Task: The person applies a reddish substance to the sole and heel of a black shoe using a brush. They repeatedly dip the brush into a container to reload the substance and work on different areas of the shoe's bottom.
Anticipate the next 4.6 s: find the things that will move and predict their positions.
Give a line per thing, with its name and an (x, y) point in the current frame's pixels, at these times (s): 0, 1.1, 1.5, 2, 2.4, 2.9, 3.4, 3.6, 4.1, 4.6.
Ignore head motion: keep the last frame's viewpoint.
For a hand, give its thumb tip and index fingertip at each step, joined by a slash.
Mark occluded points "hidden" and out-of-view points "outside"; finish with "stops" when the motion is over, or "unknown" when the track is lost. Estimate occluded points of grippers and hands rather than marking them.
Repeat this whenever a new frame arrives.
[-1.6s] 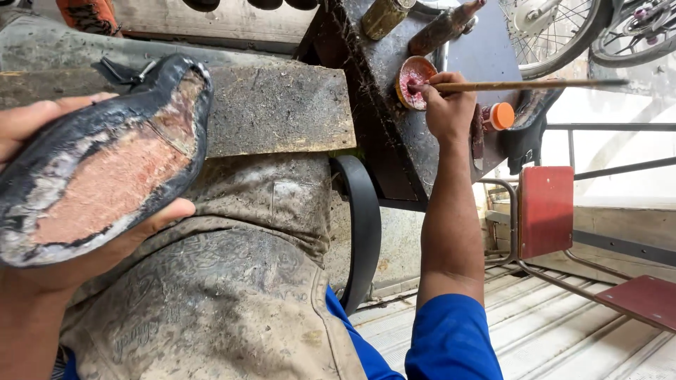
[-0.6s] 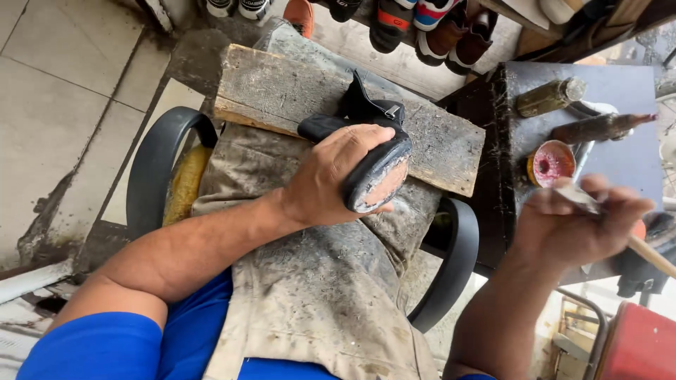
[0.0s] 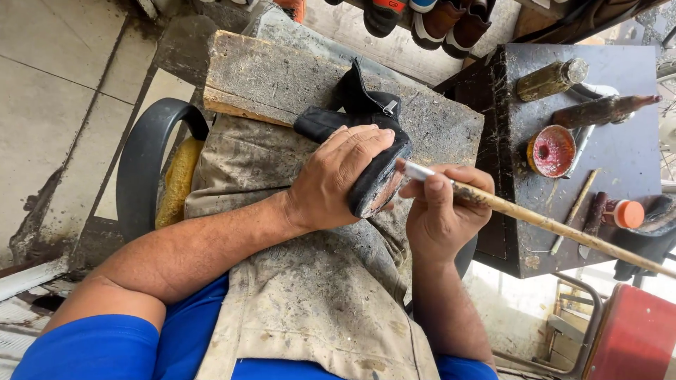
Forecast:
black heeled ankle boot: (370, 142) (365, 137) (362, 137) (368, 137) (369, 139) (369, 138) (374, 135) (377, 133) (388, 140) (384, 135)
long wooden-handled brush: (539, 220) (510, 285) (517, 280) (528, 212) (527, 208) (526, 199) (533, 199) (554, 196) (520, 287) (582, 237)
left hand: (405, 200)/(396, 140) (396, 207)/(393, 154) (395, 204)/(394, 154) (386, 202)/(390, 160) (378, 195)/(390, 163) (373, 193)/(388, 167) (398, 190)/(399, 143) (408, 180)/(405, 130) (413, 185)/(412, 125) (404, 167)/(414, 121)
right hand: (440, 180)/(453, 176) (400, 239)/(420, 238) (405, 231)/(426, 232) (436, 182)/(447, 182) (435, 188)/(447, 186) (433, 182)/(446, 180) (435, 191)/(449, 185) (448, 193)/(457, 181) (442, 203)/(465, 205) (464, 203)/(482, 198)

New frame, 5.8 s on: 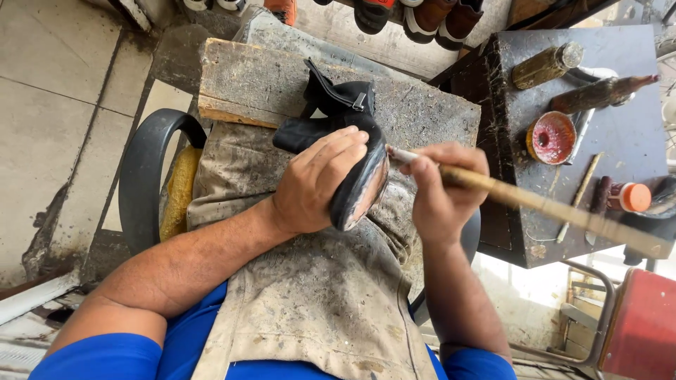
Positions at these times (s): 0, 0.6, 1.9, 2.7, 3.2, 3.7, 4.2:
black heeled ankle boot: (349, 142) (325, 151) (317, 149) (307, 156) (307, 169) (308, 182) (362, 178)
long wooden-handled brush: (528, 201) (496, 174) (429, 278) outside outside outside (654, 173)
left hand: (376, 183)/(367, 147) (317, 204)/(325, 175) (329, 213)/(331, 180) (339, 200)/(329, 113) unknown
right hand: (410, 173)/(423, 174) (381, 127)/(397, 131) (337, 240)/(344, 244) (593, 161)/(601, 157) (572, 139)/(576, 141) (598, 130)/(593, 139) (637, 160)/(630, 153)

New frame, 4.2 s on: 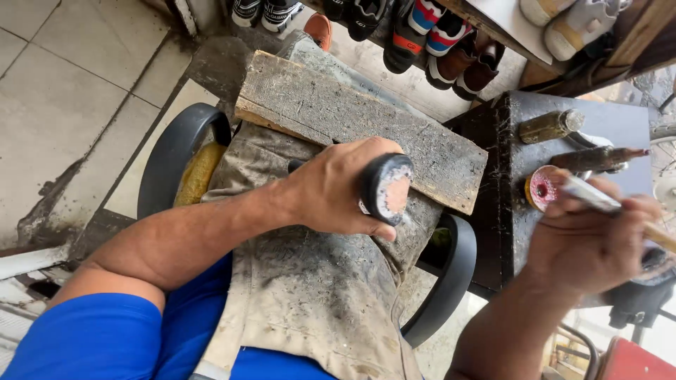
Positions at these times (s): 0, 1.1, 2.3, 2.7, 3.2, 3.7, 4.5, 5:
black heeled ankle boot: (382, 187) (394, 198) (404, 180) (401, 180) (405, 195) (347, 204) (346, 197) (344, 196)
long wooden-handled brush: (644, 227) (578, 284) (605, 258) (594, 242) (591, 305) (591, 250) (561, 277) (576, 236)
left hand: (395, 246)/(399, 161) (389, 252)/(400, 176) (414, 194)/(419, 161) (410, 194)/(415, 161) (387, 246)/(409, 177) (371, 238)/(395, 196) (379, 224)/(395, 191) (378, 220)/(393, 187)
right hand: (630, 213)/(624, 206) (467, 224)/(507, 229) (496, 225)/(533, 220) (486, 202)/(520, 198) (460, 253)/(498, 262) (481, 206)/(516, 213) (441, 222)/(465, 233) (475, 181)/(507, 192)

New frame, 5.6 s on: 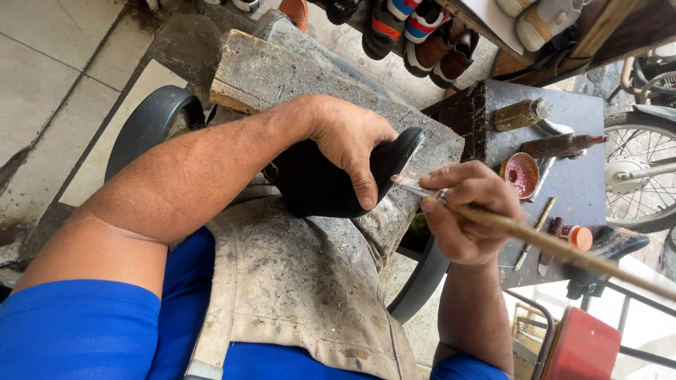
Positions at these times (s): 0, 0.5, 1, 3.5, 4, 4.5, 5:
black heeled ankle boot: (333, 182) (371, 167) (373, 130) (322, 123) (371, 195) (354, 201) (353, 210)
long wooden-handled brush: (539, 239) (579, 217) (551, 226) (657, 238) (621, 202) (594, 210) (580, 212)
left hand: (369, 204)/(384, 170) (366, 215)/(385, 152) (399, 177)/(402, 126) (306, 93)/(346, 57) (422, 148)/(443, 132) (415, 147)/(438, 142) (425, 153)/(442, 143)
right hand: (425, 195)/(458, 202) (462, 177)/(490, 179) (434, 192)/(462, 190) (578, 179)/(579, 185) (508, 178)/(530, 173) (480, 177)/(509, 179) (477, 192)/(504, 198)

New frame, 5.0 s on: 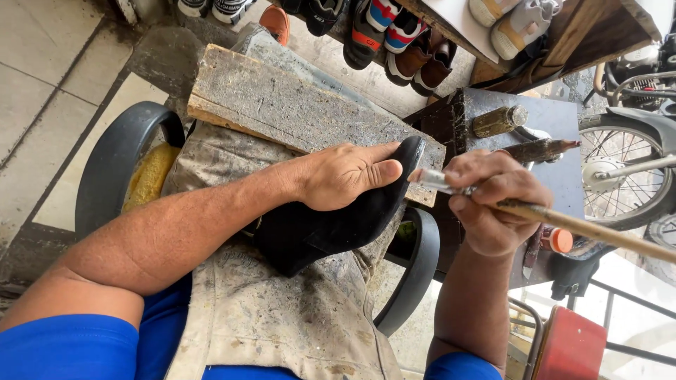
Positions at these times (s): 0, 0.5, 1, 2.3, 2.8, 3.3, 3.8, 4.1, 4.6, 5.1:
black heeled ankle boot: (336, 220) (339, 222) (340, 220) (312, 160) (271, 160) (297, 158) stops
long wooden-handled brush: (549, 216) (555, 189) (552, 176) (567, 214) (536, 220) stops
brown bottle with nozzle: (539, 151) (539, 151) (539, 151) (539, 151) (539, 151) (588, 155) (527, 185) (521, 179) (526, 179) (542, 188)
left hand: (404, 161)/(421, 150) (400, 171)/(405, 146) (402, 168)/(415, 152) (313, 122)/(329, 113) (280, 114)/(292, 101) (296, 121)/(316, 107) (301, 120)/(320, 110) (299, 121)/(320, 108) (299, 120)/(320, 109) (299, 120)/(315, 112)
right hand: (457, 198)/(482, 203) (463, 179)/(486, 177) (458, 169)/(480, 172) (500, 241)/(521, 236) (538, 188)/(570, 190) (562, 161)/(581, 156) (533, 188)/(536, 182) (530, 182)/(530, 175) (534, 186)/(534, 179) (530, 201)/(547, 184)

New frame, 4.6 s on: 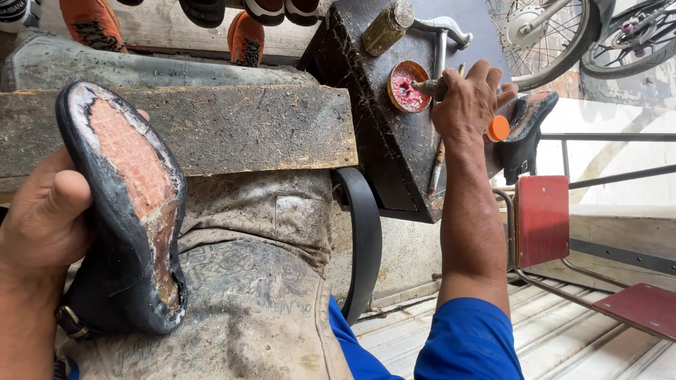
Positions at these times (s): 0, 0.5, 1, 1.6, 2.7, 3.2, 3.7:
black heeled ankle boot: (125, 211) (128, 214) (129, 215) (149, 210) (152, 224) (158, 224) (178, 235)
long wooden-handled brush: (438, 158) (438, 158) (438, 158) (453, 134) (525, 110) (507, 116) (442, 186)
brown bottle with nozzle: (436, 88) (455, 92) (478, 52) stops
left hand: (69, 179)/(134, 127) (72, 178)/(131, 133) (72, 171)/(137, 130) (108, 169)/(161, 149) (108, 152)/(176, 173) (130, 155)/(184, 190) (170, 165)/(205, 184)
right hand: (448, 91)/(444, 84) (448, 110)/(459, 85) (457, 51)/(478, 45) (438, 157)/(448, 147) (437, 97)/(451, 92) (456, 93)/(469, 99) (479, 131)/(452, 131)

